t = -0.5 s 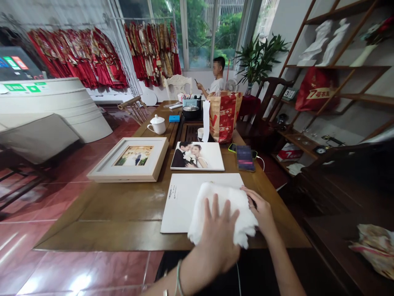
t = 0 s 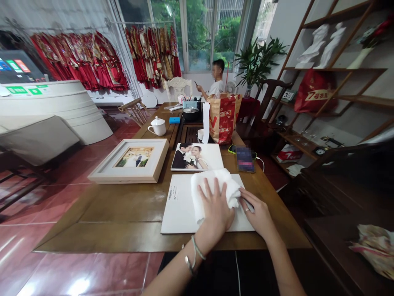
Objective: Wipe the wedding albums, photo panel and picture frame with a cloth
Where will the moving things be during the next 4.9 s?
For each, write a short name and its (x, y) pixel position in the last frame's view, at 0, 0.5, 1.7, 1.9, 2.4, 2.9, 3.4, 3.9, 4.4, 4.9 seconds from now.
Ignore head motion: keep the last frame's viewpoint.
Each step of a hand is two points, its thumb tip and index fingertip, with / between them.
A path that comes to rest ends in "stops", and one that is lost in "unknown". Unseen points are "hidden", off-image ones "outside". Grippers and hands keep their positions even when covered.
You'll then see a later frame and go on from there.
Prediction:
white cloth: (213, 194) (222, 226) (183, 184) (182, 206) (216, 205) (221, 233) (203, 193) (195, 205) (186, 209) (180, 194)
left hand: (234, 205)/(226, 182) (246, 258)/(238, 216) (193, 192)/(194, 178) (194, 223)/(199, 196) (238, 218)/(230, 192) (242, 270)/(241, 225) (213, 206)/(216, 187) (204, 218)/(211, 196) (194, 228)/(203, 200) (190, 207)/(194, 186)

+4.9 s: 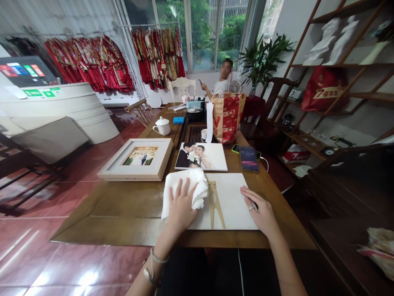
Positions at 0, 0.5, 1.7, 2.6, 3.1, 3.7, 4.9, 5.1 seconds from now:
white cloth: (184, 192) (160, 210) (119, 213) stops
large dark wedding photo panel with white back: (211, 201) (211, 201) (204, 208) (273, 186) (274, 226) (256, 220) (206, 159) (207, 158)
small white wedding photo panel: (201, 156) (201, 156) (201, 156) (201, 156) (203, 156) (197, 140) (143, 145) (145, 149)
left hand: (193, 204)/(197, 184) (154, 232)/(171, 204) (176, 208)/(173, 205) (191, 148)/(191, 150) (189, 153)/(185, 151) (184, 136)/(182, 137) (124, 162)/(121, 154) (129, 164)/(126, 158)
right hand: (244, 197)/(238, 190) (245, 198)/(238, 190) (231, 224)/(229, 196) (263, 217)/(264, 212) (288, 245)/(290, 233) (273, 244)/(270, 224) (202, 168)/(206, 167) (201, 167)/(207, 166)

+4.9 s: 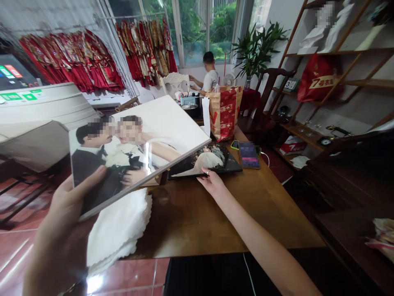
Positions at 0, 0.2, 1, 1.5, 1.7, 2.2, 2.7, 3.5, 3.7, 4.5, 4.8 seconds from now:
large dark wedding photo panel with white back: (206, 161) (206, 161) (204, 176) stops
small white wedding photo panel: (134, 150) (138, 154) (170, 152) (198, 146) (199, 147) (200, 152) (202, 157) stops
left hand: (113, 172)/(109, 164) (119, 174)/(116, 166) (145, 163)/(143, 159) (179, 152)/(179, 150) (183, 153)/(181, 151) (182, 152)/(183, 152) unknown
right hand: (201, 169)/(206, 167) (200, 167)/(206, 166) (204, 176)/(200, 176) (212, 176)/(205, 171) (211, 178)/(204, 172) (228, 171)/(228, 168) (230, 164)/(231, 164) (227, 171)/(230, 168) (226, 171)/(230, 168) (224, 171)/(232, 171) (224, 171)/(229, 166)

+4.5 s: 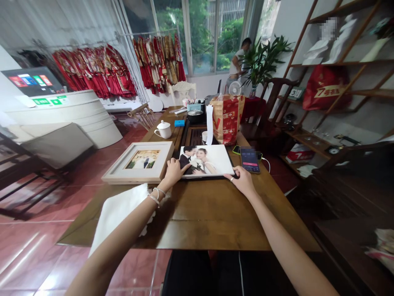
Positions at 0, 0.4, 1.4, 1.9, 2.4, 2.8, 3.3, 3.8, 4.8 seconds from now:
wooden picture frame with golden-toned wedding photo: (142, 160) (142, 160) (142, 160) (140, 154) (137, 148) (135, 143) (208, 210) (218, 219) (215, 211)
left hand: (190, 164)/(180, 163) (196, 181)/(183, 160) (173, 163)/(172, 153) unknown
right hand: (225, 173)/(233, 175) (225, 174)/(230, 170) (224, 174)/(232, 161) (225, 171)/(234, 158) (227, 170)/(237, 159) (226, 170)/(229, 162) (247, 219)/(252, 197) (250, 216)/(249, 207) (244, 204)/(243, 189)

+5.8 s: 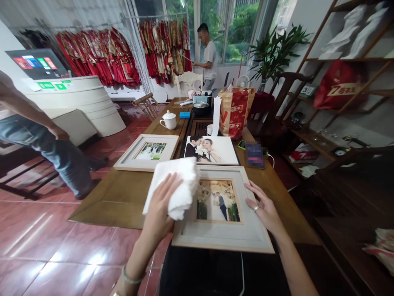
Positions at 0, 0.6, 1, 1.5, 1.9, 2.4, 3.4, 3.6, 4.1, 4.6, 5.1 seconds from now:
white cloth: (173, 187) (189, 180) (189, 185) (186, 224) (193, 174) (192, 221) (198, 198) (213, 178) (214, 212) (177, 195) (187, 236)
left hand: (174, 203)/(179, 182) (190, 193)/(203, 172) (188, 202)/(203, 178) (184, 244)/(205, 210) (194, 187)/(206, 169) (186, 249)/(211, 211) (197, 218)/(210, 188) (216, 192)/(226, 170) (213, 235)/(233, 209) (176, 215)/(192, 184) (185, 271)/(209, 220)
right hand: (247, 198)/(244, 185) (246, 198)/(243, 184) (246, 198)/(243, 184) (246, 198)/(243, 184) (246, 199)/(243, 184) (246, 198)/(244, 185) (245, 199)/(243, 185) (245, 198)/(243, 184) (247, 197)/(243, 186) (244, 201)/(236, 188) (242, 196)/(233, 186)

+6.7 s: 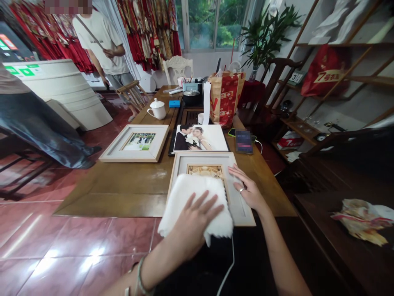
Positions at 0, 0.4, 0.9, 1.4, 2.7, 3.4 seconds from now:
white cloth: (196, 207) (185, 163) (182, 218) (180, 169) (190, 216) (205, 173)
left hand: (193, 231)/(224, 206) (187, 177)/(199, 156) (175, 243)/(206, 205) (182, 184)/(193, 160) (191, 239)/(201, 200) (209, 189)/(217, 170)

